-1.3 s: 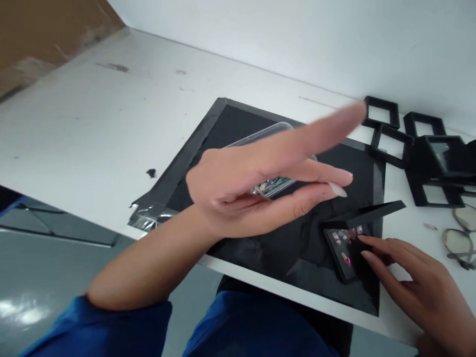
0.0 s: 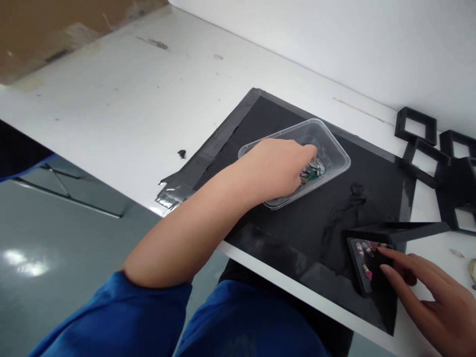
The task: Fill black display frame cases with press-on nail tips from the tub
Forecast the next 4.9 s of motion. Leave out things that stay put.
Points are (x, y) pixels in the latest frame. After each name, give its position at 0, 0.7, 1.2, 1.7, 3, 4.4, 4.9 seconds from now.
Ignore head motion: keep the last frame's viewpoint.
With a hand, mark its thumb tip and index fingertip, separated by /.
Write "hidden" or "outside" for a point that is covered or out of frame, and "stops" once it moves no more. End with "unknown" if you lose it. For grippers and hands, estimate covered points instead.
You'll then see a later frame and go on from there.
pale pink nail tip: hidden hidden hidden hidden (398, 174) (423, 246) (413, 257)
left hand: (291, 170)/(302, 168) (294, 163)/(297, 171) (309, 147)/(317, 156) (328, 151)/(340, 150) (372, 163)/(391, 177) (380, 246)/(393, 259) (384, 276)/(366, 287)
right hand: (383, 276)/(378, 251) (384, 273)/(377, 252) (384, 273)/(378, 252) (385, 270)/(377, 252) (382, 271)/(374, 250) (386, 269)/(376, 251) (386, 263)/(376, 248)

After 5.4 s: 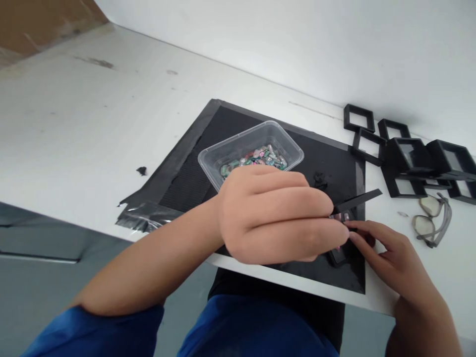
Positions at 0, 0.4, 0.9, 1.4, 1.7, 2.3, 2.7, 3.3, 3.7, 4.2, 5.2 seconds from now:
pale pink nail tip: (349, 234) hidden hidden hidden hidden (352, 241) (346, 241) (340, 241) (338, 242) (353, 234) (341, 234)
left hand: (324, 237)/(327, 228) (327, 227)/(339, 237) (353, 350)/(357, 350) (354, 339)/(355, 326) (362, 327)/(358, 333) (357, 298)/(358, 298) (343, 296)/(338, 291) (328, 248)/(324, 234) (327, 263)/(316, 252) (324, 257)/(316, 247) (319, 248)/(328, 255)
right hand: (351, 236)/(344, 227) (365, 240)/(359, 233) outside/(338, 309) outside/(346, 327) outside/(349, 309) (352, 251)/(351, 238) (348, 250)/(347, 239) (346, 249)/(343, 237) (345, 246)/(337, 242) (358, 239)/(359, 246) (348, 242)/(348, 239)

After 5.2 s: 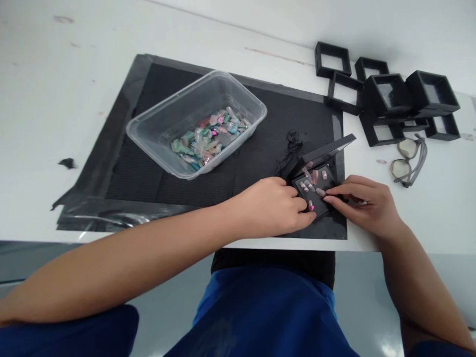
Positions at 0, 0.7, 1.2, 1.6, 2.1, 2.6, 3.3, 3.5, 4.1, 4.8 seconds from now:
left hand: (298, 210)/(308, 214) (303, 208)/(317, 207) (296, 201)/(303, 205) (296, 197)/(309, 200) (313, 201)/(301, 201) unknown
right hand: (327, 198)/(327, 196) (328, 198)/(323, 199) (323, 200)/(320, 194) (324, 203)/(317, 197) (326, 203)/(320, 196) (332, 204)/(326, 197) (341, 209)/(332, 201) (341, 209)/(332, 201) (341, 207)/(332, 200) (343, 200)/(338, 196)

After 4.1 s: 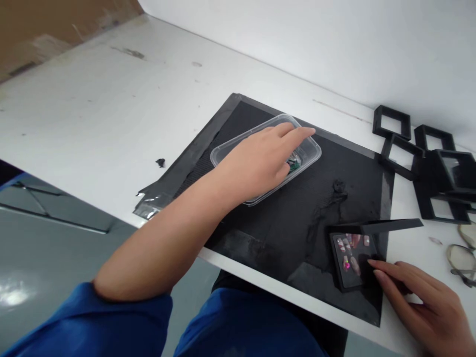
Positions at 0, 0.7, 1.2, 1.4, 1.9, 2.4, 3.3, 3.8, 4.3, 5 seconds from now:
amber glitter nail tip: hidden (305, 135) (365, 225) (387, 260) (368, 279) (372, 276) (366, 266) (366, 261) (364, 259) hidden
left hand: (278, 157)/(308, 131) (311, 144)/(328, 110) (358, 249)/(418, 224) (391, 316)/(443, 231) (367, 339)/(363, 260) (382, 312)/(370, 259) (401, 331)/(365, 311) (387, 331)/(376, 326) (395, 340)/(376, 329) (398, 350)/(404, 327)
right hand: (379, 280)/(369, 267) (385, 274)/(378, 266) (395, 278)/(394, 274) unknown

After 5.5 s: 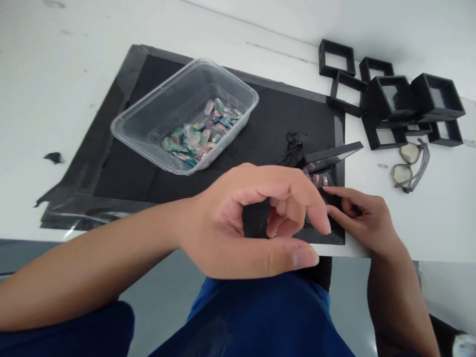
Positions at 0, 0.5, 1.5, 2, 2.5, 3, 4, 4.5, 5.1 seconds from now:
black hinged display case: (323, 181) (323, 181) (323, 181) (323, 181) (317, 192) stops
left hand: (324, 259)/(320, 239) (324, 254)/(317, 252) unknown
right hand: (326, 205)/(321, 192) (323, 210)/(320, 199) (324, 206)/(321, 196) (324, 209)/(320, 196) (332, 209)/(330, 182) (334, 212)/(330, 192) (332, 216)/(329, 202) (336, 215)/(331, 200) (333, 212)/(329, 200)

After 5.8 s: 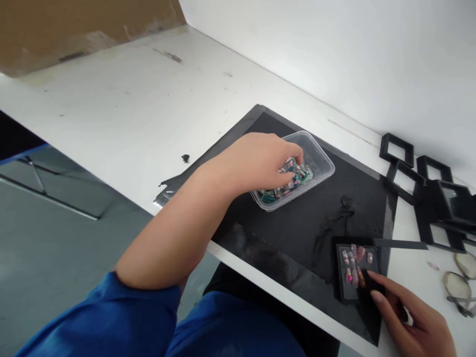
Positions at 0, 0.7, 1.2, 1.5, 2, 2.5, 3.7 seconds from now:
small translucent nail tip: hidden hidden hidden (345, 191) (356, 200) (362, 205) (371, 221)
left hand: (288, 173)/(296, 167) (287, 180)/(287, 187) (357, 177)/(328, 190) (364, 178)/(333, 194) (370, 192)/(338, 209) (351, 232)/(332, 221) (379, 228)/(350, 226)

